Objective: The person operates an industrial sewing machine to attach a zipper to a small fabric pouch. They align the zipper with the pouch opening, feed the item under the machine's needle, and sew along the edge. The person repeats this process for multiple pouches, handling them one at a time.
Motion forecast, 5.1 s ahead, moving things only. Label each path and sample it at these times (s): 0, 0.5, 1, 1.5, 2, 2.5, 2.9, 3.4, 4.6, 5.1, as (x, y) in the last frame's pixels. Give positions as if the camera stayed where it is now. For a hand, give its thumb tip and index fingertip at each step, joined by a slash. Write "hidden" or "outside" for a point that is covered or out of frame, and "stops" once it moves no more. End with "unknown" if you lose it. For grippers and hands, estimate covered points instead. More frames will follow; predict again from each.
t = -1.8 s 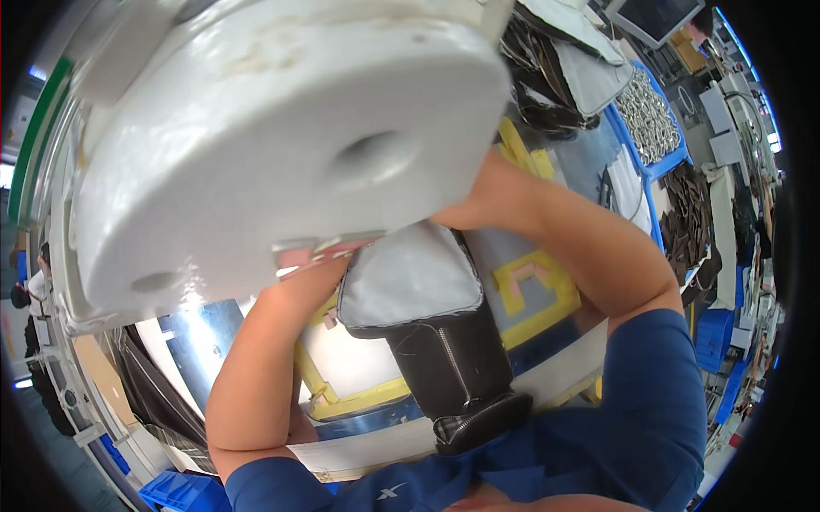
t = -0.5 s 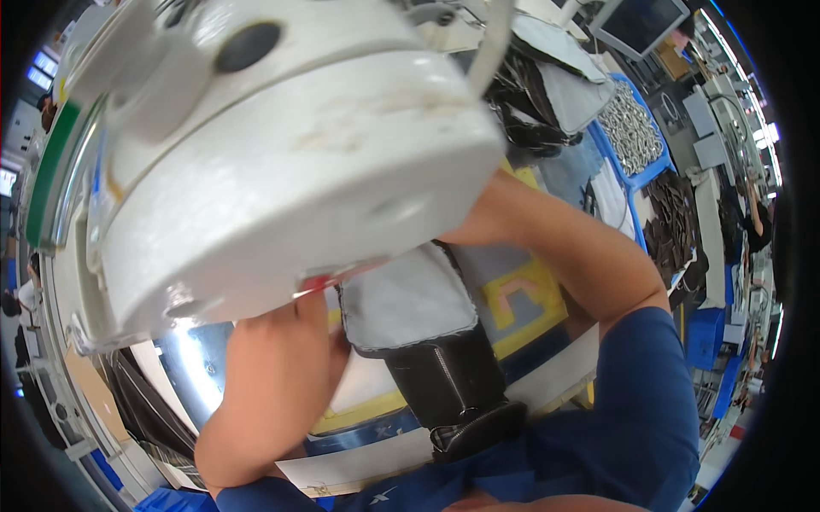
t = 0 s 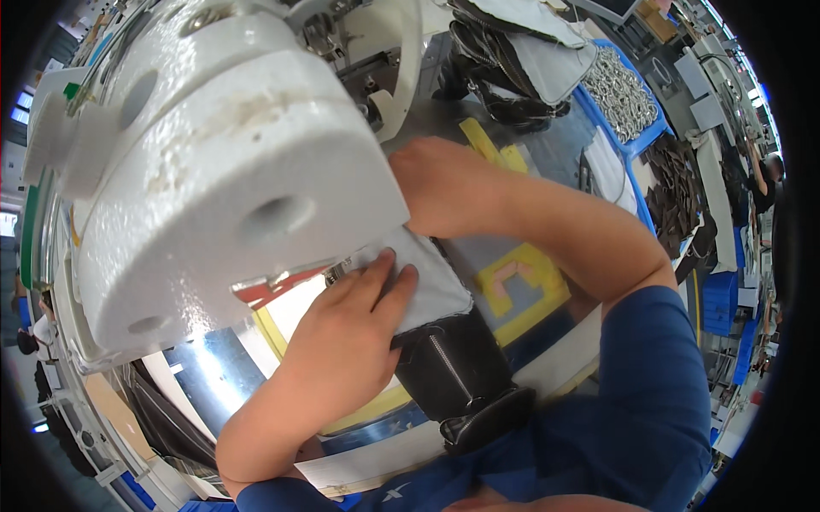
dark zippered pouch with gray-lined end panels: (442, 339) (426, 345) (424, 344) (429, 345) (427, 343) (445, 330) (437, 338) (501, 347) (712, 362) hidden
left hand: (384, 346)/(411, 273) (382, 347)/(393, 291) (401, 351)/(399, 294) (413, 349)/(394, 301) (409, 346)/(403, 289) (432, 367)/(432, 312) (471, 449)/(490, 425) (463, 453)/(476, 440) (499, 394)/(503, 376) (445, 413)/(436, 398)
right hand: (399, 207)/(410, 199) (380, 217)/(383, 210) (388, 215)/(374, 205) (383, 219)/(365, 203) (390, 203)/(379, 198) (402, 191)/(410, 184) (409, 225)/(422, 199) (573, 230)/(575, 206) unknown

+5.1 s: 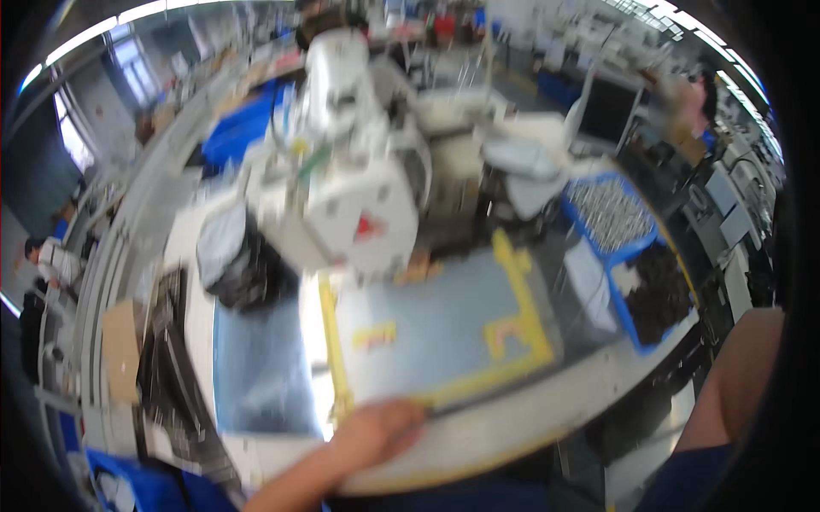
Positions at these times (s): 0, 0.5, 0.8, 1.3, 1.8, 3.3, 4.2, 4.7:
dark zipper panel with plaid ends: (173, 378) (164, 375) (193, 377) (388, 336) (406, 362) (418, 362) (419, 373) (411, 389)
left hand: (416, 436)/(413, 420) (197, 401)/(183, 389) (177, 376)/(180, 357) (355, 295)/(364, 287) (399, 336)/(402, 318) (393, 396)/(407, 391) (378, 386)/(384, 386) (390, 405)/(394, 407)

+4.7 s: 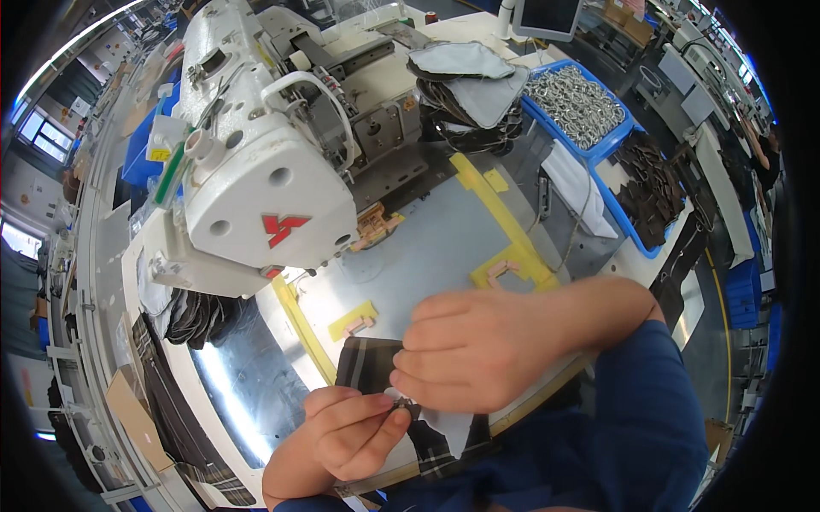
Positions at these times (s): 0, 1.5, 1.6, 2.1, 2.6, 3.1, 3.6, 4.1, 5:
dark zipper panel with plaid ends: (416, 410) (391, 405) (392, 404) (430, 385) (430, 338) (439, 327) (444, 334) stops
left hand: (398, 409)/(403, 419) (367, 410)/(374, 406) (374, 411)/(377, 403) (389, 342)/(377, 328) (396, 320)/(365, 289) (437, 323)/(392, 259) (436, 330)/(393, 269) (435, 327)/(395, 260) (422, 323)/(387, 260)
right hand: (428, 388)/(438, 375) (432, 410)/(424, 398) (432, 411)/(422, 400) (405, 337)/(400, 321) (397, 252)/(411, 243) (400, 245)/(412, 232) (409, 299)/(397, 263) (409, 300)/(399, 263) (588, 167)/(596, 166)

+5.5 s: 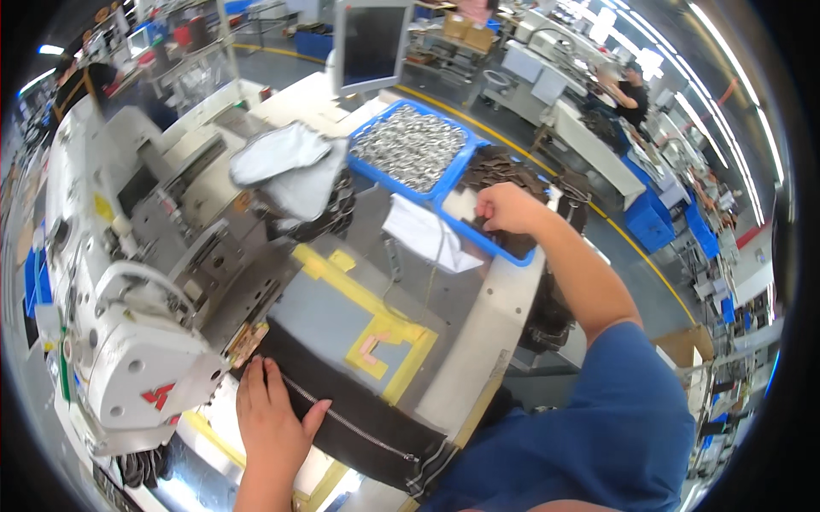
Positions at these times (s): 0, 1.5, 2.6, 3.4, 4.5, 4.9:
dark zipper panel with plaid ends: (346, 416) (346, 410) (342, 421) (327, 436) (334, 422) (337, 414)
small brown fabric tab: (488, 220) hidden (262, 331) hidden hidden hidden
left hand: (322, 405)/(269, 361) (354, 413)/(307, 379) (316, 407)/(265, 372) (309, 421)/(256, 386) (319, 427)/(264, 375) (322, 421)/(278, 378)
right hand: (489, 232)/(486, 214) (295, 367)/(279, 359) (294, 363)/(284, 356) (279, 374)/(276, 368) (301, 372)/(296, 364) (381, 189)/(378, 189)

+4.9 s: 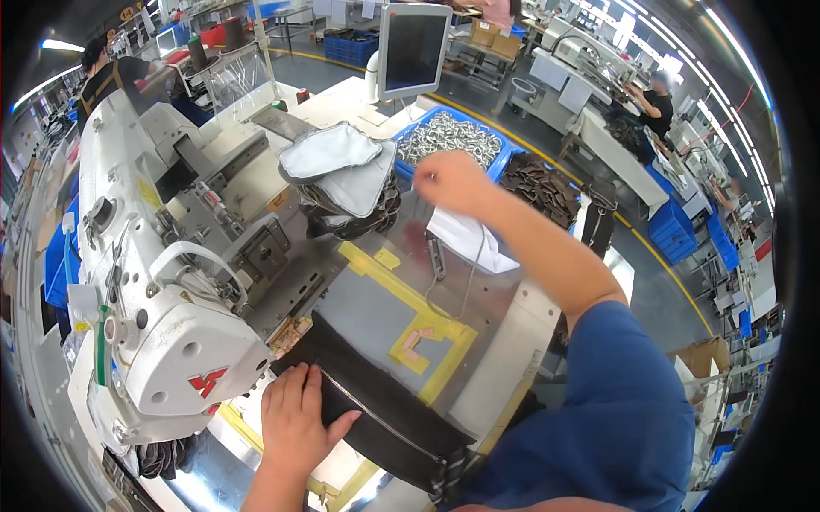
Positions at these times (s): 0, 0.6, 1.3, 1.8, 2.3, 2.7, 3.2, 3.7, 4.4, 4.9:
dark zipper panel with plaid ends: (372, 410) (373, 409) (372, 408) (374, 403) (372, 404) (368, 402) (370, 404) (372, 409) (356, 425) (359, 421)
silver metal ring: hidden (460, 155) (312, 360) hidden hidden hidden hidden hidden hidden hidden
left hand: (355, 416)/(314, 373) (359, 413)/(326, 374) (372, 417)/(320, 369) (371, 418)/(319, 368) (370, 414)/(311, 357) (364, 415)/(310, 360) (357, 414)/(309, 362) (349, 408)/(307, 362) (327, 407)/(291, 369) (328, 406)/(289, 368)
right hand: (421, 192)/(418, 192) (463, 165)/(459, 156) (322, 356)/(314, 355) (324, 358)/(319, 344) (325, 348)/(310, 339) (334, 357)/(313, 345) (330, 352)/(316, 344) (328, 352)/(317, 346) (314, 363)/(308, 357) (323, 371)/(308, 357)

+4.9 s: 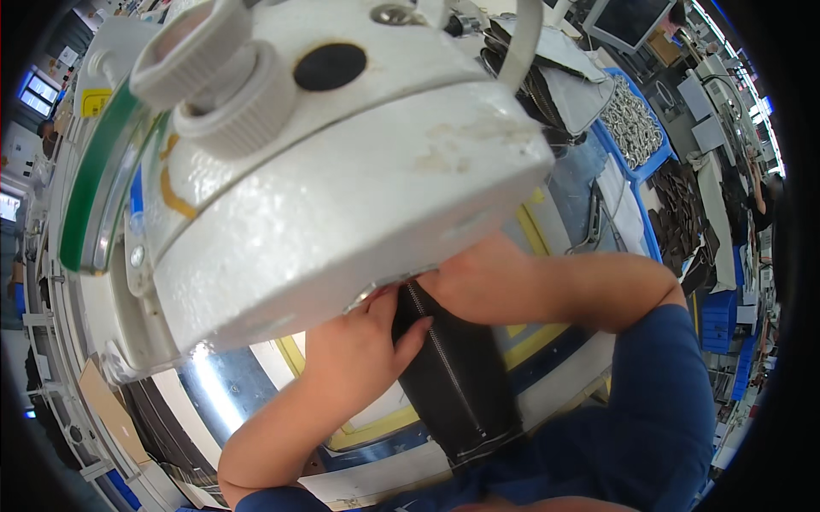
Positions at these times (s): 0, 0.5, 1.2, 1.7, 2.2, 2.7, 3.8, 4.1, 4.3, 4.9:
dark zipper panel with plaid ends: (448, 361) (455, 363) (452, 366) (452, 363) (452, 361) (453, 362) (454, 364) (480, 401) stops
gray-lined fabric end panel: hidden hidden hidden hidden hidden hidden (103, 264) (179, 369) (330, 423) (437, 366)
left hand: (417, 329)/(393, 267) (427, 334)/(389, 268) (445, 351)/(388, 270) (446, 345)/(382, 267) (443, 352)/(386, 264) (444, 352)/(386, 266) (108, 322)/(103, 313) (150, 464)/(141, 433) (288, 492)/(287, 476) (387, 353)/(372, 337)
right hand: (432, 286)/(420, 261) (427, 316)/(415, 256) (425, 336)/(412, 259) (421, 331)/(409, 254) (426, 337)/(411, 254) (426, 336)/(410, 254) (460, 354)/(444, 277) unknown

